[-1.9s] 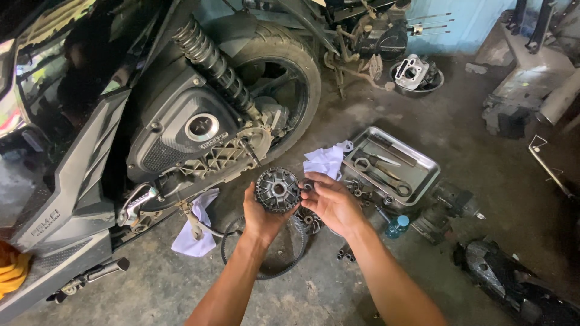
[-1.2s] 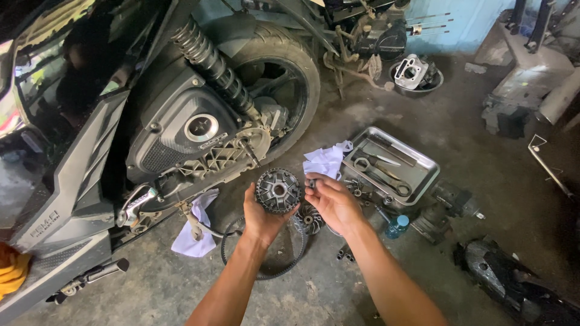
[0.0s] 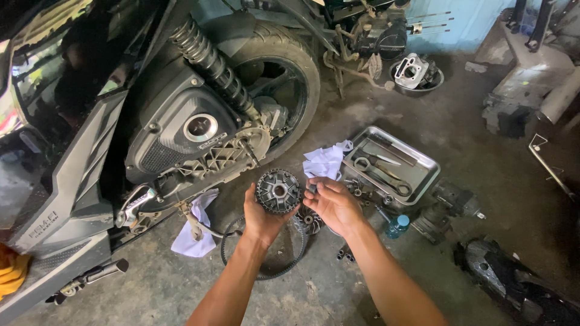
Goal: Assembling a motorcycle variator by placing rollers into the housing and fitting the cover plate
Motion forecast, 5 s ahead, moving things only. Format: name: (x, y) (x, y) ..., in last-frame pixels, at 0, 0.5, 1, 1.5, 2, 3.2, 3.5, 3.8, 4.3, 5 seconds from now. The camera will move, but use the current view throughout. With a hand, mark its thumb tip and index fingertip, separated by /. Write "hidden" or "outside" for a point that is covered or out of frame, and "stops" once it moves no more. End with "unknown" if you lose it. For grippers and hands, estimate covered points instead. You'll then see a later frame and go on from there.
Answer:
round metal variator pulley housing: (278, 191) (286, 197) (291, 201) (290, 203) (292, 194) (293, 192) (296, 191) (296, 189) (298, 184) (310, 184)
small dark variator roller: (312, 188) (331, 230) (343, 254) hidden hidden hidden hidden hidden hidden hidden
left hand: (250, 178)/(273, 178) (260, 185)/(282, 186) (266, 188)/(288, 188) (263, 187)/(285, 191) (263, 185)/(284, 183) (262, 176)/(285, 173) (263, 176)/(284, 167) (262, 178)/(280, 161) (269, 183)/(279, 159) (295, 200)/(278, 160)
right hand: (319, 185)/(312, 180) (335, 201)/(339, 202) (344, 257)/(341, 251) (335, 252)/(335, 244) (318, 204)/(308, 173) (303, 223)/(312, 172) (313, 215)/(315, 165) (315, 211)/(314, 163) (324, 199)/(319, 160) (345, 190)/(335, 159)

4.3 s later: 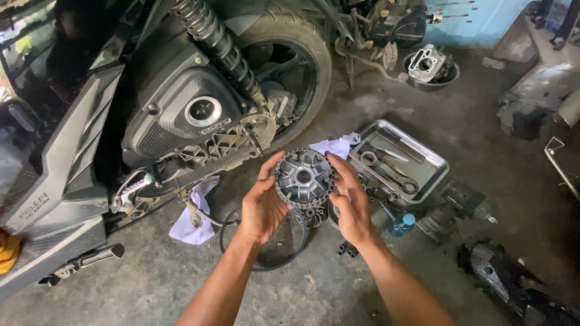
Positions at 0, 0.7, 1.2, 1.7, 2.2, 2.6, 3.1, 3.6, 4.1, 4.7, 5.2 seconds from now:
round metal variator pulley housing: (304, 178) (316, 180) (324, 183) (325, 179) (322, 178) (321, 179) (317, 181) (315, 188) (311, 190) (310, 187) (317, 192)
left hand: (273, 176)/(284, 151) (299, 195)/(284, 152) (324, 219)/(301, 164) (324, 217)/(295, 164) (321, 215)/(286, 165) (322, 215)/(286, 166) (324, 219)/(285, 167) (323, 224)/(290, 165) (326, 222)/(282, 170) (329, 221)/(278, 163) (326, 227)/(292, 167)
right hand: (330, 196)/(327, 155) (353, 187)/(344, 155) (355, 184)/(345, 155) (356, 178)/(350, 154) (358, 177)/(350, 158) (359, 178)/(349, 158) (356, 175)/(343, 155) (347, 170)/(339, 159) (349, 174)/(327, 154) (344, 187)/(331, 157) (349, 179)/(333, 160)

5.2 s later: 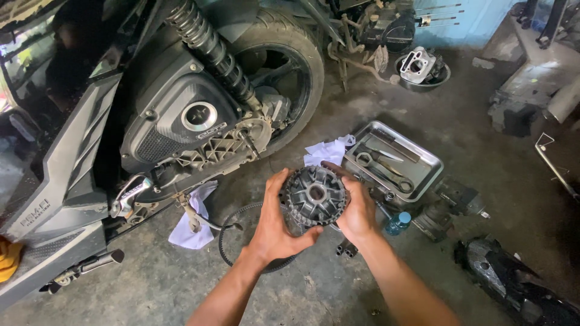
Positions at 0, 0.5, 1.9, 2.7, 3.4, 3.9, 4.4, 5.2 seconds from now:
round metal variator pulley housing: (314, 195) (311, 191) (313, 185) (311, 184) (307, 181) (311, 185) (302, 184) (298, 197)
left hand: (323, 229)/(288, 171) (322, 223)/(280, 170) (323, 218)/(287, 171) (320, 219)/(282, 168) (290, 195)/(277, 168) (298, 197)/(290, 175) (270, 171)/(297, 172) (273, 176)/(298, 191)
right hand: (345, 181)/(329, 163) (345, 172)/(333, 165) (344, 179)/(337, 161) (341, 179)/(334, 164) (334, 177)/(321, 156) (332, 178)/(324, 154) (326, 184)/(323, 161) (312, 196)/(319, 177)

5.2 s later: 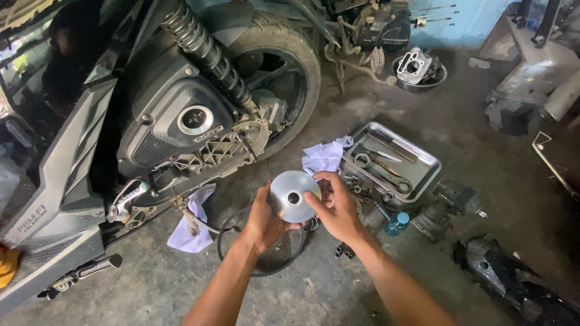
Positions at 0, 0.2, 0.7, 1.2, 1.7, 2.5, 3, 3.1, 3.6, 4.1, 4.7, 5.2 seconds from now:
round metal variator pulley housing: (294, 197) (295, 199) (295, 201) (298, 207) (300, 207) (287, 197) (296, 200) (299, 200) (306, 202) (306, 201) (299, 198) (296, 199)
left hand: (268, 177)/(294, 191) (271, 177)/(294, 191) (276, 177)/(292, 191) (284, 182)/(289, 199) (284, 181)/(294, 197) (263, 178)/(286, 194) (270, 179)/(297, 194) (273, 180)/(299, 191) (282, 185)/(306, 194) (283, 185)/(308, 194) (273, 183)/(301, 189) (273, 186)/(300, 195)
right hand: (307, 196)/(314, 177) (305, 195)/(318, 180) (316, 189)/(319, 187) (299, 198)/(322, 200) (310, 187)/(321, 199) (297, 213)/(306, 177) (289, 228)/(311, 176) (288, 226)/(313, 177) (288, 213)/(322, 178) (293, 198)/(320, 174) (284, 230)/(293, 174) (276, 235)/(278, 185)

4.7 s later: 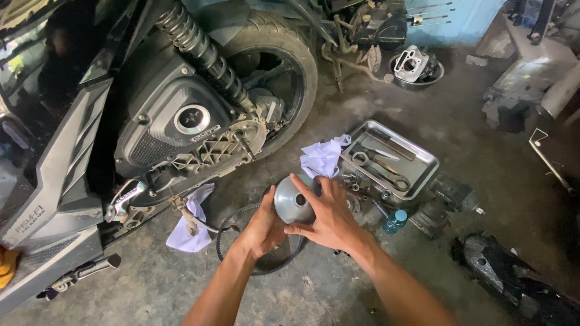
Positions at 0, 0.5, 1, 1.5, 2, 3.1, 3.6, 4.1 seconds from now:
round metal variator pulley housing: (297, 199) (295, 199) (290, 191) (289, 190) (286, 186) (293, 190) (289, 195) (300, 197)
left hand: (272, 184)/(300, 190) (272, 187)/(299, 196) (266, 182)/(289, 186) (263, 180)/(294, 180) (260, 179)/(289, 182) (261, 177)/(295, 185) (259, 180)/(290, 191) (277, 180)/(301, 188)
right hand: (283, 231)/(292, 175) (275, 236)/(277, 186) (274, 229)/(281, 179) (274, 231)/(270, 192) (282, 228)/(273, 196) (286, 211)/(315, 167) (302, 192)/(310, 176) (295, 211)/(308, 170)

